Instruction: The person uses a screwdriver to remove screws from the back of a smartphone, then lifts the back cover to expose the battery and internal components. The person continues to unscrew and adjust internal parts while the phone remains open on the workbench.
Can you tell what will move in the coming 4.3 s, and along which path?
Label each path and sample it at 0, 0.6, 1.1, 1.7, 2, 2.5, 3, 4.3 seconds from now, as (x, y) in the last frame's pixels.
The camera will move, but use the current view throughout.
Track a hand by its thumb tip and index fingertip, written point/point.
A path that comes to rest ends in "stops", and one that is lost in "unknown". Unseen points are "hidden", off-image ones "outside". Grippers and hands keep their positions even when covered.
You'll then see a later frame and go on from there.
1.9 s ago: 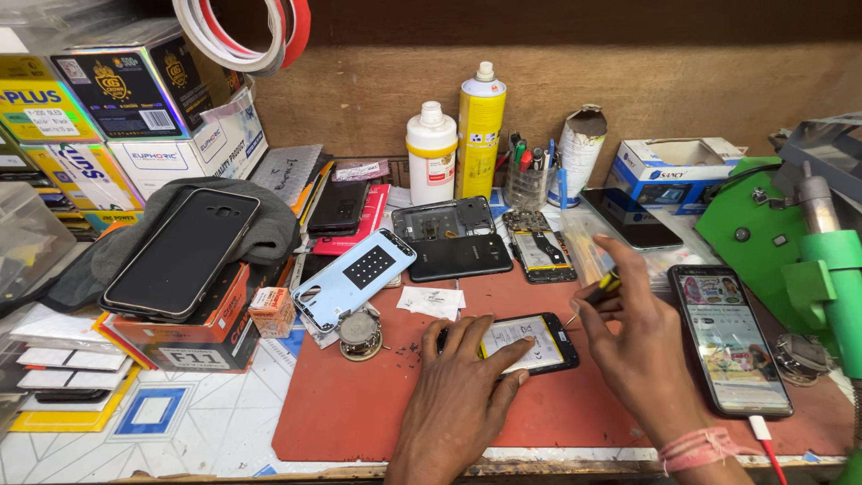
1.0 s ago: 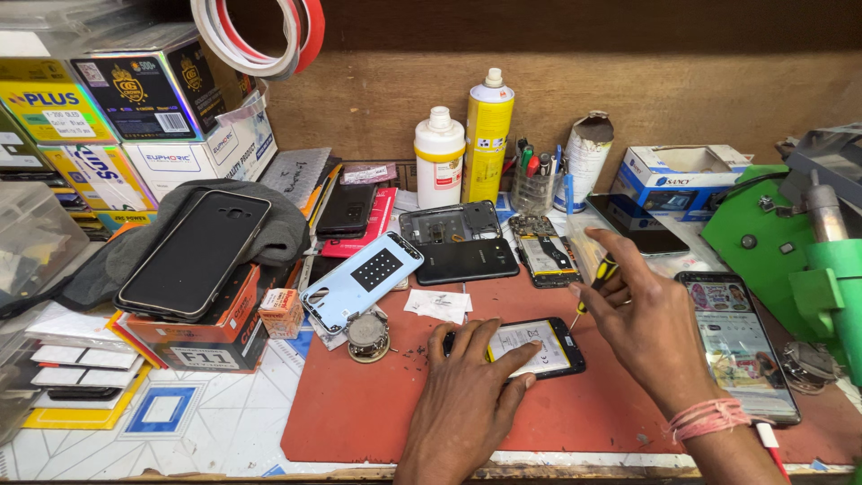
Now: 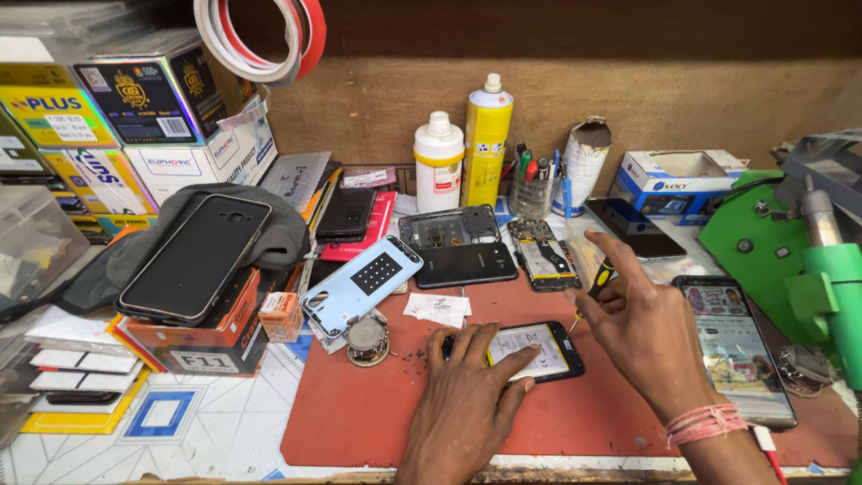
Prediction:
right hand: (578, 301)/(594, 236) (581, 301)/(592, 238) (589, 307)/(595, 232) (570, 302)/(576, 239) (577, 301)/(598, 244) (572, 301)/(581, 246) stops

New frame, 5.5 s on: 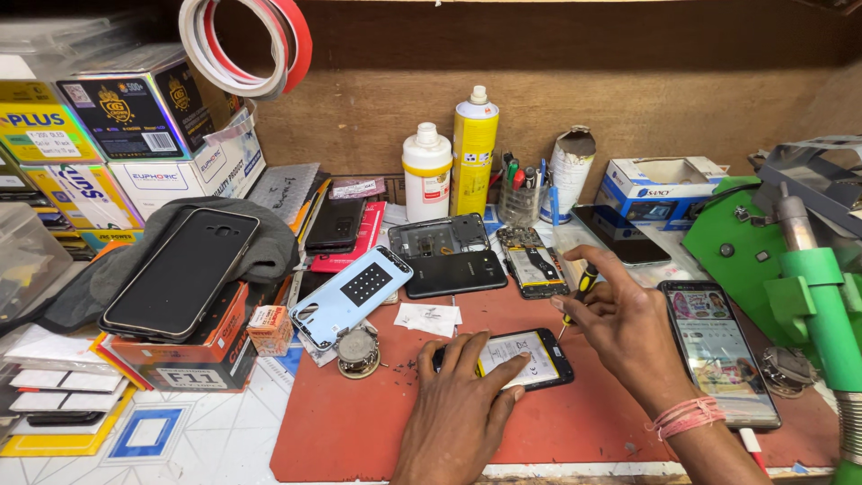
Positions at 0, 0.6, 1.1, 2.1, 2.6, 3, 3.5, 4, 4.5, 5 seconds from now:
yellow and black screwdriver: (582, 290) (590, 299) (587, 292) (493, 322) (447, 336) (456, 348) (449, 335) (463, 330) (464, 331) (476, 329)
left hand: (519, 394)/(521, 359) (519, 392)/(521, 359) (413, 326)/(448, 339) (298, 361)/(358, 393) (297, 362)/(360, 392) (295, 363)/(354, 393) (309, 358)/(331, 350) (377, 356)/(360, 341) (379, 356)/(372, 353) (388, 356)/(378, 350)
right hand: (563, 303)/(571, 257) (563, 309)/(589, 256) (571, 314)/(582, 253) (472, 333)/(511, 288) (436, 346)/(466, 301) (441, 356)/(467, 306) (437, 343)/(465, 301) (449, 336)/(481, 298) (453, 336)/(485, 298) (465, 332)/(497, 297)

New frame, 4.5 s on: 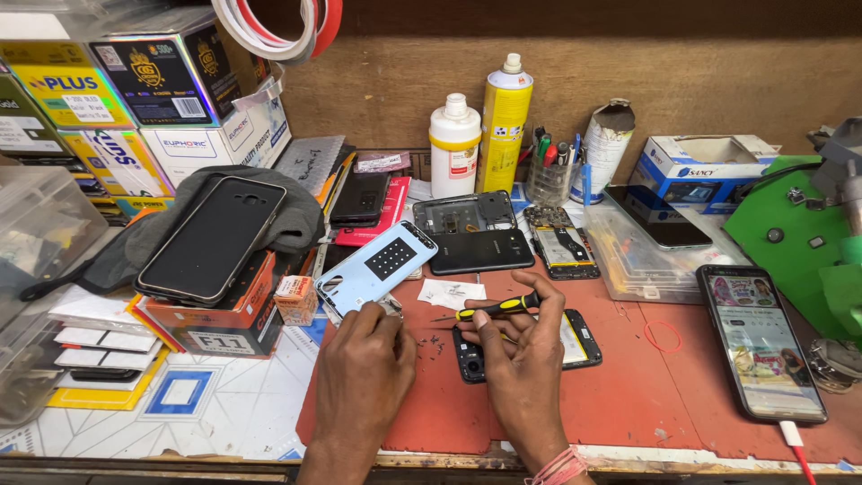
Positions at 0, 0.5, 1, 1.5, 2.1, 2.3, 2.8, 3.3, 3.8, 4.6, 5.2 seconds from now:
yellow and black screwdriver: (493, 310) (505, 309) (509, 313) (517, 328) (519, 326) (545, 323) (656, 314) (658, 318) stops
left hand: (404, 331)/(397, 328) (414, 332)/(403, 325) (439, 378)/(441, 363) (420, 371)/(430, 355) (422, 370)/(429, 357) (423, 369)/(429, 359) (422, 374)/(433, 352) (531, 384)/(519, 317) (530, 381)/(522, 343) stops
right hand: (481, 315)/(516, 277) (493, 312)/(528, 277) (498, 315)/(532, 282) (503, 328)/(531, 287) (506, 322)/(534, 282) (546, 316)/(570, 283) (651, 313)/(687, 282) (656, 316)/(689, 286) (655, 321)/(690, 293) stops

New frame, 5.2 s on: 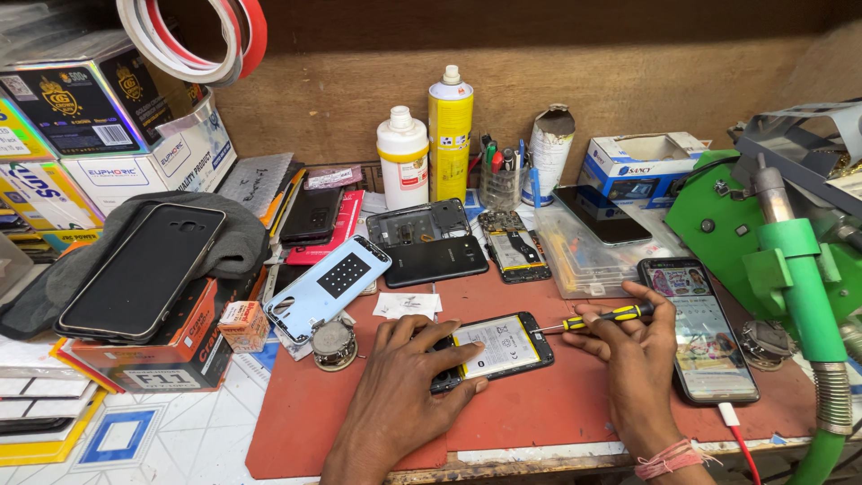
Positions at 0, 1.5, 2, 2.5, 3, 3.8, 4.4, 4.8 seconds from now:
yellow and black screwdriver: (601, 318) (604, 318) (603, 317) (602, 317) (582, 317) (551, 282) stops
right hand: (597, 316)/(627, 288) (593, 313)/(629, 287) (591, 313)/(629, 280) (585, 315)/(625, 278) (565, 317)/(599, 279) (544, 298)/(541, 229) (533, 302)/(534, 246) (527, 285)/(531, 230)

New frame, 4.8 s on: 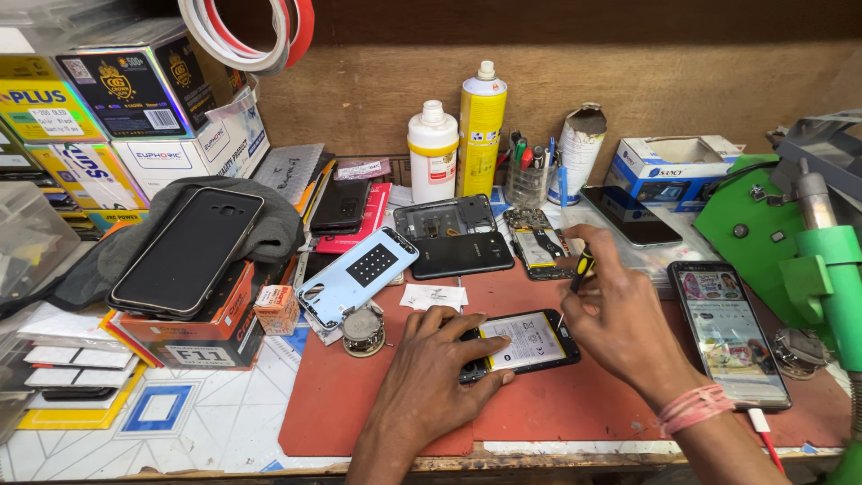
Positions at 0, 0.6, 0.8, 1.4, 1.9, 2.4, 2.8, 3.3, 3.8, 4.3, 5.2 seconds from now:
right hand: (558, 281)/(565, 226) (560, 299)/(564, 234) (561, 292)/(575, 238) (567, 293)/(583, 235) (568, 295)/(568, 225) (561, 293)/(577, 233) (556, 290)/(564, 216) (571, 302)/(568, 229) (556, 288)/(556, 218) (558, 293)/(567, 229) (558, 292)/(569, 236)

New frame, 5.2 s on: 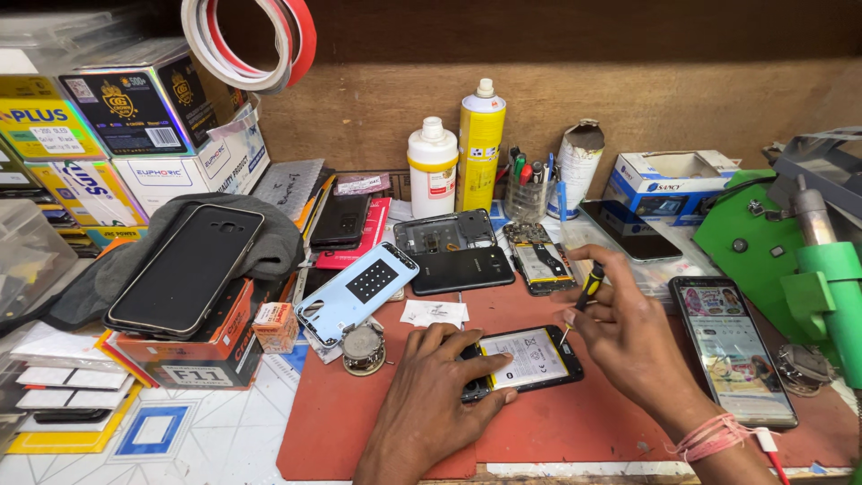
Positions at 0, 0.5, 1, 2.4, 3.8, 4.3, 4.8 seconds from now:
yellow and black screwdriver: (585, 295) (582, 299) (586, 298) (582, 295) (629, 335) stops
left hand: (511, 398)/(504, 361) (509, 400)/(503, 365) (509, 400)/(504, 366) (508, 400)/(502, 361) (389, 358)/(368, 339) (375, 358)/(369, 342) (416, 384)/(419, 362)
right hand: (564, 309)/(574, 254) (569, 316)/(571, 249) (558, 313)/(594, 270) (567, 312)/(570, 255) (615, 331)/(661, 302) stops

